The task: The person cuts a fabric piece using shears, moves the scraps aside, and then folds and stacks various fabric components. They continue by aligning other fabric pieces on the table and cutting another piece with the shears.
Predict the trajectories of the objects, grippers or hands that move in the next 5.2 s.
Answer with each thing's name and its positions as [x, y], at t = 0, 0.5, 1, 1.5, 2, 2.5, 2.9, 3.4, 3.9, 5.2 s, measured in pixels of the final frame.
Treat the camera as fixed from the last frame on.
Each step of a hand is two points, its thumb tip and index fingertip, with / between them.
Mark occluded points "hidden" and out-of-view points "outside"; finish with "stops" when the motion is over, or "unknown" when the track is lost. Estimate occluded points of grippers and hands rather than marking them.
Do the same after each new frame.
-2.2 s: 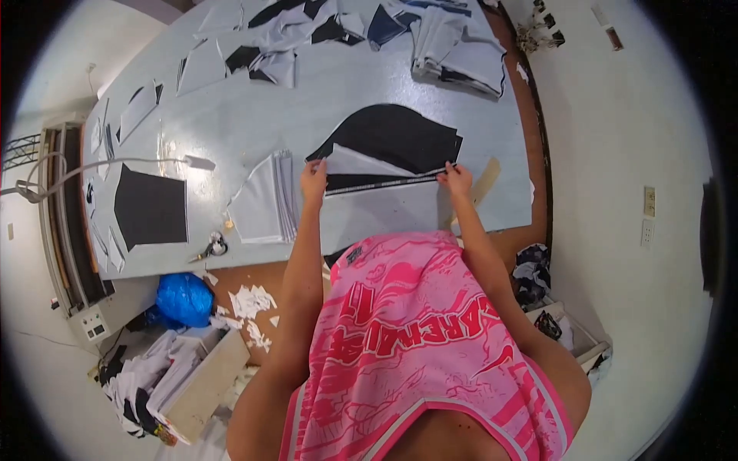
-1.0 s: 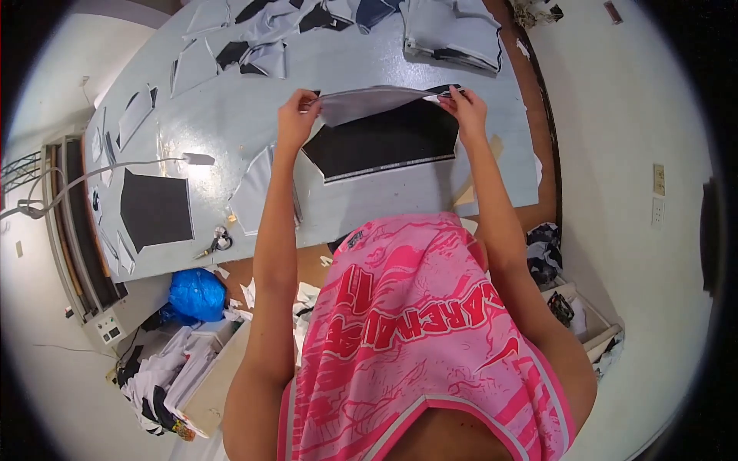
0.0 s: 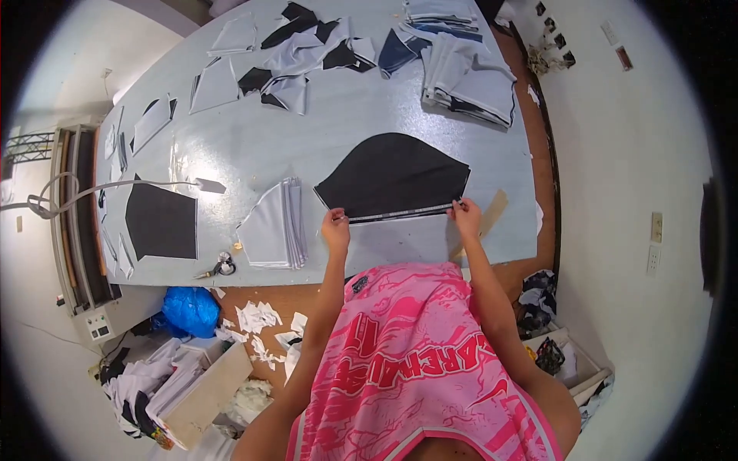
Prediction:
black sleeve fabric piece with gray back: [394, 176] [384, 177] [383, 191] [383, 191] [383, 191] [383, 191] [383, 191] [383, 191] [383, 191] hidden
black sleeve fabric piece with gray back: [329, 52] [329, 52] [322, 55] [295, 51] [377, 91] [404, 194] [393, 189] [398, 181] [388, 158] [383, 185]
left hand: [344, 217]/[341, 212] [338, 197]/[324, 187] [345, 161]/[302, 143] [345, 161]/[303, 145] [354, 79]/[340, 63] [433, 191]/[403, 194] [280, 179]/[279, 179] [273, 174]/[281, 170] [291, 160]/[298, 149] [330, 221]/[328, 220]
right hand: [453, 201]/[455, 199] [424, 159]/[426, 158] [353, 62]/[358, 57] [323, 18]/[322, 15] [343, 45]/[336, 36] [412, 232]/[425, 208] [481, 220]/[475, 212] [501, 213]/[494, 207] [472, 167]/[470, 158] [411, 171]/[409, 168]

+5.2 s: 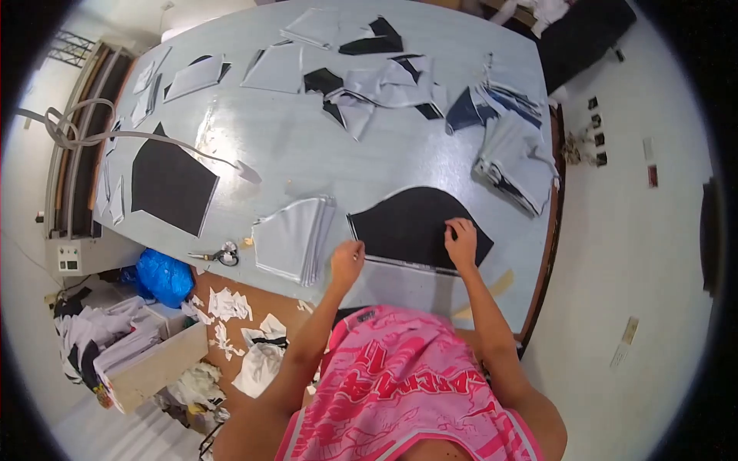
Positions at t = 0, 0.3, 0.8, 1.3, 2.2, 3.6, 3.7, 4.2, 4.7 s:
black sleeve fabric piece with gray back: [390, 83] [390, 83] [375, 81] [379, 242] [433, 321] [441, 222] [440, 219] [439, 218] [433, 224]
left hand: [363, 249]/[361, 247] [353, 249]/[352, 244] [327, 210]/[324, 205] [387, 260]/[367, 231] [416, 288]/[416, 279] [394, 235]/[391, 230] [388, 233]/[382, 228] [397, 230]/[392, 232] [377, 239]/[369, 239]
right hand: [450, 228]/[449, 224] [406, 132]/[405, 120] [380, 101]/[383, 98] [402, 242]/[397, 229] [453, 322]/[456, 319] [472, 262]/[475, 258] [474, 259]/[478, 257] [481, 256]/[489, 256] [478, 268]/[478, 270]

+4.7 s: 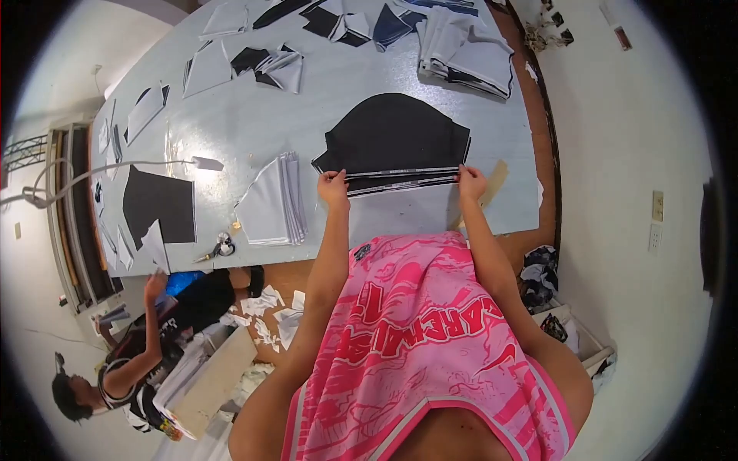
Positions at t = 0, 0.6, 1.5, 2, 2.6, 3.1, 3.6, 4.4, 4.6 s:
left hand: [344, 170]/[336, 173] [335, 191]/[332, 189] [432, 158]/[428, 157] [433, 162]/[428, 156] [428, 164]/[422, 165] [445, 159]/[442, 159] [431, 162]/[430, 161] [435, 161]/[427, 160] [443, 167]/[433, 165]
right hand: [461, 165]/[463, 167] [460, 176]/[462, 179] [451, 178]/[457, 174] [465, 173]/[470, 173] [453, 168]/[458, 169] [448, 168]/[453, 167] [446, 159]/[453, 157] [471, 161]/[476, 155] [472, 164]/[478, 158]

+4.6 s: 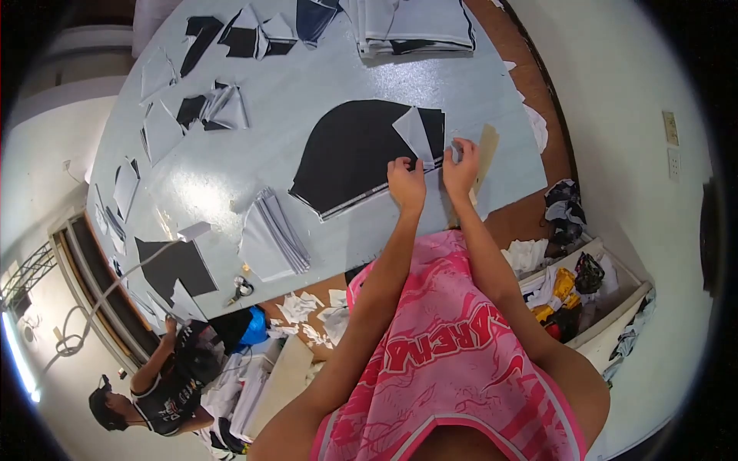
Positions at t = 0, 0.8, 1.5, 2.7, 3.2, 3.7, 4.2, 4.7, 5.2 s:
black sleeve fabric piece with gray back: [363, 150] [360, 155] [338, 171] [279, 223] [288, 227] [299, 219] stops
black sleeve fabric piece with printed hem: [277, 36] [277, 36] [277, 36] [277, 36] [277, 36] [277, 36] outside [341, 29] [424, 123]
left hand: [420, 161]/[409, 162] [356, 181]/[352, 182] [326, 212]/[314, 211] [272, 270]/[265, 262] [281, 273]/[274, 263] [340, 125]/[342, 122] [344, 100]/[292, 91] [380, 76]/[321, 67] [434, 178]/[415, 154]
right hand: [452, 148]/[457, 140] [389, 189]/[392, 169] [369, 187]/[377, 181] [312, 239]/[316, 237] [341, 231]/[348, 230] [352, 78]/[353, 89] outside [349, 8]/[361, 8] [475, 132]/[455, 122]

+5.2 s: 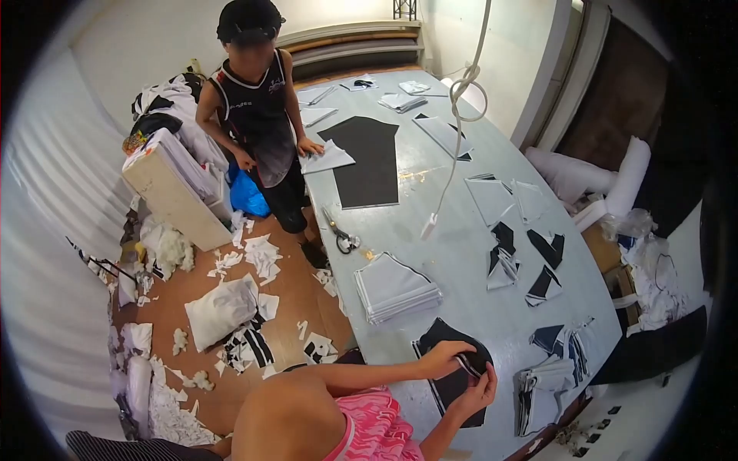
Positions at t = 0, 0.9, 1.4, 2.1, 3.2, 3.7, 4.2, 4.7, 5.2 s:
black sleeve fabric piece with gray back: [452, 380] [452, 380] [452, 380] [452, 380] [452, 380] [452, 380] [452, 380] [448, 404] [437, 402]
black sleeve fabric piece with printed hem: [473, 361] [458, 405] [440, 408] [510, 346] stops
tailor's shears: [341, 236] [341, 236] [341, 236] [341, 236] [340, 232] [340, 260] [405, 304] [427, 457] outside
left hand: [458, 360]/[474, 348] [441, 385]/[454, 381] [427, 377]/[432, 374] [486, 306]/[493, 303] [362, 243]/[364, 231] [340, 249]/[349, 247] [405, 311]/[417, 312] [474, 359]/[483, 347] [434, 359]/[433, 353]
right hand: [488, 372]/[490, 364] [504, 437]/[510, 431] [494, 449]/[500, 442] [543, 392]/[545, 387] [445, 422]/[467, 427] [422, 356]/[434, 353] [404, 321]/[404, 321] [414, 457]/[418, 458] outside

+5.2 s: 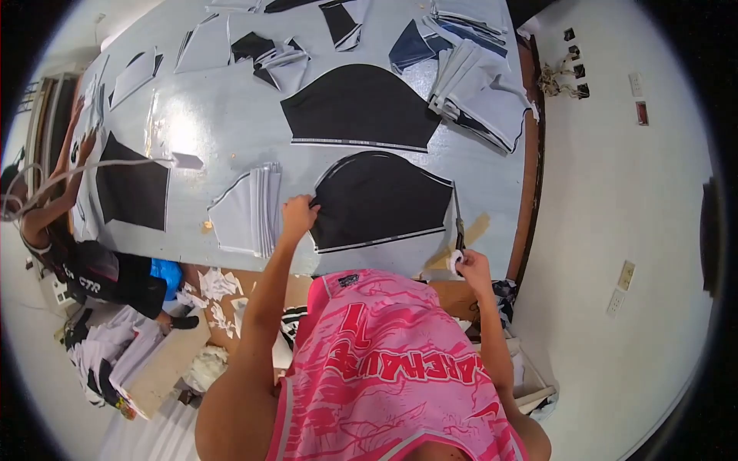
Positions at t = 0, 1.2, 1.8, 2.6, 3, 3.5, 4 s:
black sleeve fabric piece with gray back: [381, 201] [351, 202] stops
black sleeve fabric piece with printed hem: [360, 108] [363, 116] [380, 123] [397, 128] [400, 129] stops
tailor's shears: [459, 233] [459, 160] stops
left hand: [317, 206]/[311, 203] [423, 153]/[424, 154] stops
right hand: [457, 264]/[455, 261] [475, 173]/[480, 174] stops

